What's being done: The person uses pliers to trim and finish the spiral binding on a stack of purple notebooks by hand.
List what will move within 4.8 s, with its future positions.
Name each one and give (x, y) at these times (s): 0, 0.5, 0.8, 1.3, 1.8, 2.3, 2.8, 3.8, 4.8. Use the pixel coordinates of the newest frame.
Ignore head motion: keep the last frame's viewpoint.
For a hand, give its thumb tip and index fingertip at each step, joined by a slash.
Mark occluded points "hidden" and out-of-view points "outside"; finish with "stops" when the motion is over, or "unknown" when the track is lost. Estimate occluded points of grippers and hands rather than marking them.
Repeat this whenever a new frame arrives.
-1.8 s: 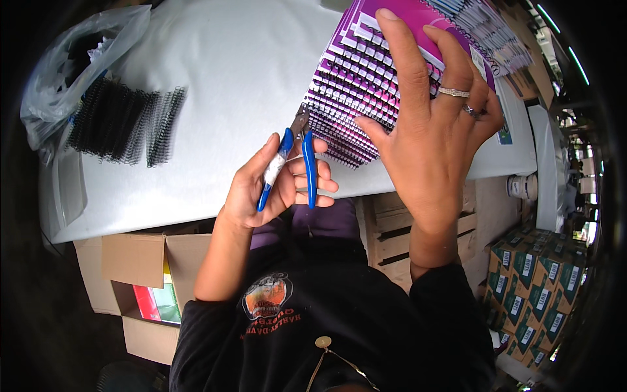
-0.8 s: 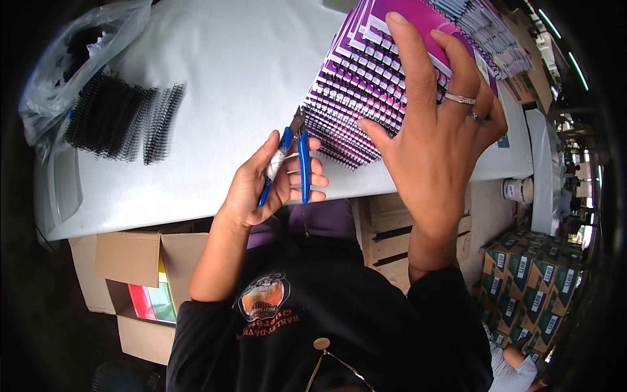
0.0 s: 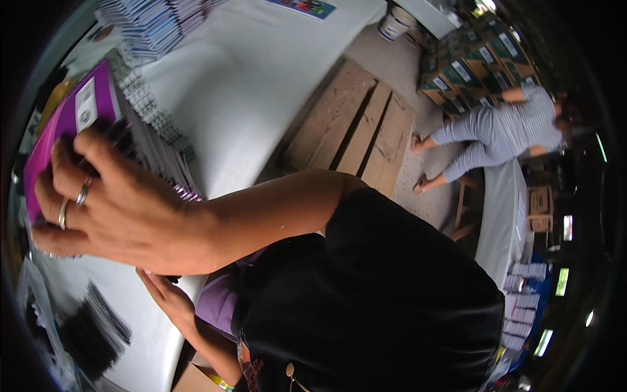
blue-handled cutting pliers: (159, 262) (161, 264) (162, 266) (166, 258) (155, 243) (162, 258) (156, 241) (161, 242) (163, 240)
stack of purple spiral notebooks: (113, 142) (118, 123) (78, 189) (156, 132) (161, 139) (163, 141) (164, 142) (166, 148) (172, 145)
left hand: (146, 266)/(147, 251) (144, 263)/(157, 250) (143, 271)/(161, 251) (143, 264)/(169, 231) (151, 253)/(168, 241) (139, 265)/(166, 232) (156, 247)/(165, 241) (161, 248)/(165, 243) (158, 252)/(181, 241)
right hand: (97, 231)/(50, 217) (105, 224)/(52, 209) (126, 260)/(37, 227) (191, 189)/(195, 120) (181, 195)/(190, 136) unknown

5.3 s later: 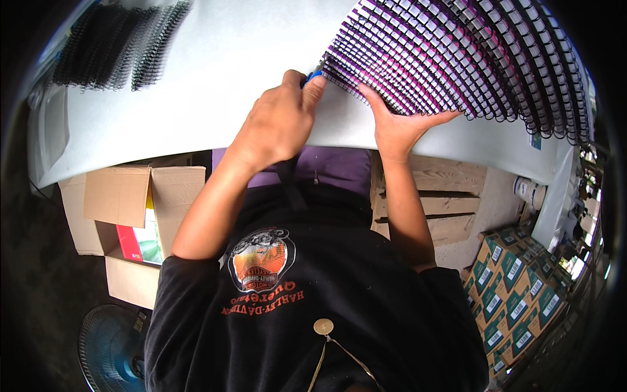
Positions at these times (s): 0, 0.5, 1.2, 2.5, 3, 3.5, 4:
blue-handled cutting pliers: (313, 76) (312, 76) (313, 77) (293, 103) (227, 64) (220, 57) (220, 57)
stack of purple spiral notebooks: (441, 61) (439, 60) (436, 61) (428, 49) (410, 26) (388, 6) outside
left hand: (315, 79)/(303, 92) (316, 85)/(293, 93) (305, 77)/(303, 100) (302, 91)/(302, 105) (280, 58)/(247, 22) outside/(346, 11) outside
right hand: (357, 89)/(459, 98) (360, 90)/(466, 106) (356, 93)/(454, 97) (352, 99)/(447, 94) (454, 47)/(438, 37) (421, 50)/(384, 30) (439, 44)/(415, 20)

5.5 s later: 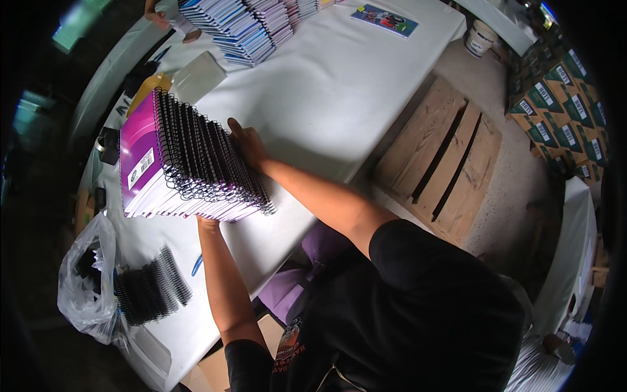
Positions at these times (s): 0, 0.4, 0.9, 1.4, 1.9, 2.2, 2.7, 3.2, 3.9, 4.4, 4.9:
left hand: (186, 189)/(205, 177) (178, 199)/(195, 178) (173, 200)/(194, 173) (186, 194)/(197, 174) unknown
right hand: (230, 122)/(231, 150) (246, 143)/(248, 131) (226, 156)/(236, 136) (259, 202)/(251, 168) (281, 241)/(274, 204) (254, 185)/(255, 166) (245, 177)/(246, 150) (212, 159)/(216, 118) (176, 172)/(171, 98) (235, 84)/(220, 58) (232, 126)/(230, 149)

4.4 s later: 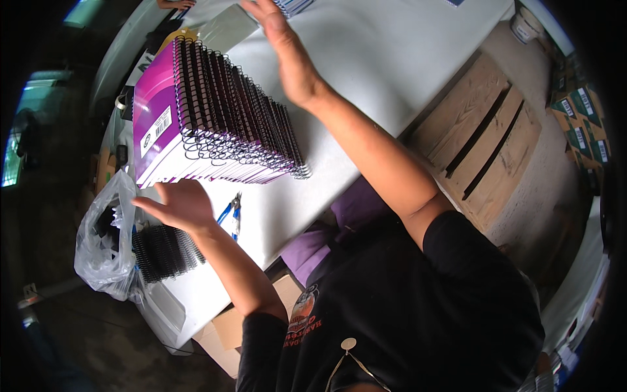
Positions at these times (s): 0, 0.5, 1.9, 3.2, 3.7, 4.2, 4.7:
stack of purple spiral notebooks: (206, 122) (212, 123) (252, 110) (262, 105) (262, 106) (238, 115) (209, 126)
left hand: (139, 199)/(156, 146) (231, 195)/(255, 161) (214, 171)/(225, 145) (218, 169)/(242, 151) (218, 169)/(242, 151) (189, 178)/(206, 154) (155, 197)/(158, 163)
right hand: (268, 26)/(250, 3) (264, 76)/(262, 100) (316, 160)/(292, 94) (306, 148)/(292, 104) (306, 148)/(297, 92) (286, 135)/(283, 62) (278, 118)/(275, 21)

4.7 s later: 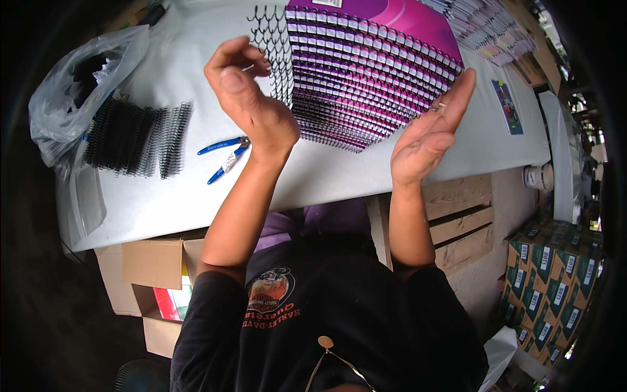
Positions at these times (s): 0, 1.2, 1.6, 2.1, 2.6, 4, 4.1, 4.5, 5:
blue-handled cutting pliers: (227, 155) (269, 166) (307, 167) (306, 168) (297, 162) (298, 160) (300, 159) (304, 161) (304, 154)
stack of purple spiral notebooks: (358, 69) (374, 63) (383, 65) (386, 66) (384, 66) (382, 61) stops
left hand: (229, 70)/(247, 42) (257, 162)/(281, 160) (296, 152)/(322, 156) (293, 148)/(322, 157) (285, 146)/(315, 158) (284, 143)/(316, 157) (285, 142)/(317, 157) (286, 143)/(322, 154) (287, 136)/(327, 147)
right hand: (447, 137)/(468, 69) (285, 127)/(278, 118) (299, 129)/(299, 117) (295, 123)/(298, 116) (296, 122)/(292, 121) (297, 110)/(289, 120) (297, 108)/(287, 121) (293, 108)/(286, 121) (292, 108)/(283, 118)

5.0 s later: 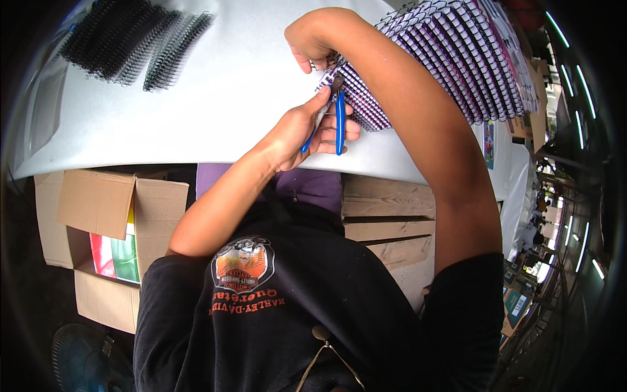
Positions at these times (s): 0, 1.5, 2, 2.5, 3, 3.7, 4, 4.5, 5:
blue-handled cutting pliers: (331, 112) (333, 106) (340, 107) (342, 104) (340, 103) (345, 104) (347, 96) (352, 102) (363, 93)
stack of purple spiral notebooks: (436, 65) (432, 64) (433, 61) (431, 60) (420, 63) (423, 65) stops
left hand: (322, 87)/(352, 115) (322, 78)/(352, 107) (330, 80)/(360, 107) (330, 77)/(363, 105) (327, 78)/(359, 109) (335, 76)/(363, 109) (333, 64)/(371, 99) (333, 70)/(376, 105) (350, 63)/(384, 98)
right hand: (327, 64)/(308, 70) (328, 54)/(326, 53) (348, 57)/(354, 56) (343, 53)/(347, 50) (337, 49)/(342, 46) (361, 47)/(368, 46) (359, 46)/(365, 43) (367, 46)/(372, 42) (375, 44)/(378, 41)

